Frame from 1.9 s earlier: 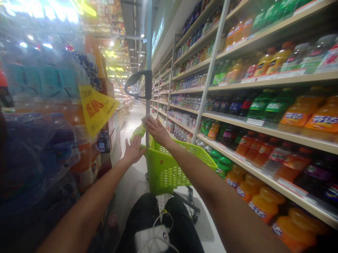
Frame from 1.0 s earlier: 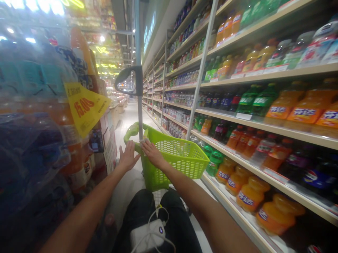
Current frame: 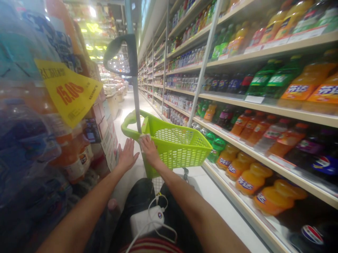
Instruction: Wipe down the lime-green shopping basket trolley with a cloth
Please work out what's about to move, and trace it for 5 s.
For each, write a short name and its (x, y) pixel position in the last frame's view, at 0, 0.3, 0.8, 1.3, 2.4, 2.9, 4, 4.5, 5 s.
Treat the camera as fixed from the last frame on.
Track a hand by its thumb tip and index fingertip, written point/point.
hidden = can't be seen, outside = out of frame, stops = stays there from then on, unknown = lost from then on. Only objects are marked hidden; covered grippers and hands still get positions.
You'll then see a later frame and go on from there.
small white cloth: (144, 138) (145, 155) (146, 145) (148, 141) (156, 151) (166, 142) (174, 150) (185, 144) (185, 155)
left hand: (137, 152)/(134, 140) (139, 160)/(138, 148) (140, 157)/(140, 144) (143, 158)/(142, 145) (150, 160)/(151, 147) (156, 158)/(158, 145) (169, 159)/(173, 147) (174, 158)/(179, 146) (179, 160)/(183, 150)
right hand: (144, 148)/(139, 142) (146, 165)/(141, 159) (146, 155)/(142, 149) (148, 153)/(143, 146) (157, 161)/(153, 155) (166, 151)/(161, 144) (173, 158)/(169, 152) (184, 153)/(180, 145) (186, 163)/(181, 156)

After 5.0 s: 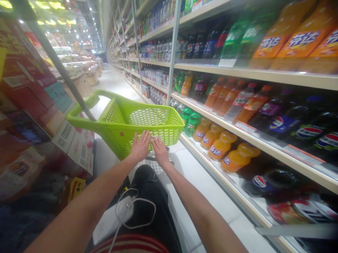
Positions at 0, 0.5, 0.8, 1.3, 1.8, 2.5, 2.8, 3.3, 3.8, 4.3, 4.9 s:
small white cloth: (155, 139) (163, 133) (173, 131) (177, 137) (170, 127) (163, 128) (158, 139) (153, 131) (150, 137) (145, 143) (136, 140)
left hand: (146, 147)/(151, 134) (154, 145)/(160, 134) (158, 145)/(163, 135) (166, 145)/(170, 134) (160, 141)/(165, 130) (151, 143)/(157, 132) (146, 148)/(151, 137) (141, 146)/(146, 135) (135, 150)/(140, 139) unknown
right hand: (156, 147)/(151, 141) (163, 144)/(158, 137) (172, 142)/(167, 134) (178, 145)/(173, 138) (170, 138)/(165, 130) (164, 140)/(159, 132) (159, 148)/(154, 142) (153, 141)/(147, 134) (151, 148)/(145, 140) (147, 152)/(141, 146) (136, 149)/(131, 143)

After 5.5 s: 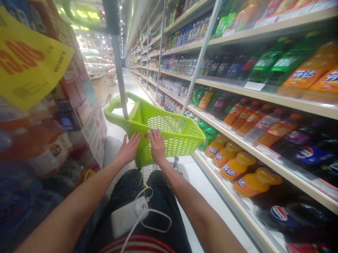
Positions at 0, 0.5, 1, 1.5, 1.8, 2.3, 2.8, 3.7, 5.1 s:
small white cloth: (154, 132) (145, 140) (131, 142) (138, 114) (136, 118) (134, 119) (140, 125) (153, 132) (177, 135)
left hand: (135, 149)/(141, 138) (128, 154)/(135, 143) (120, 154)/(125, 142) (113, 139)/(112, 123) (126, 134)/(128, 120) (120, 133)/(122, 118) (124, 139)/(128, 124) (128, 138)/(132, 127) (151, 144)/(157, 133)
right hand: (153, 144)/(148, 135) (145, 151)/(139, 144) (132, 153)/(126, 147) (136, 127)/(130, 115) (138, 130)/(132, 119) (135, 130)/(129, 119) (141, 135)/(137, 124) (154, 140)/(150, 130) (176, 143)/(172, 133)

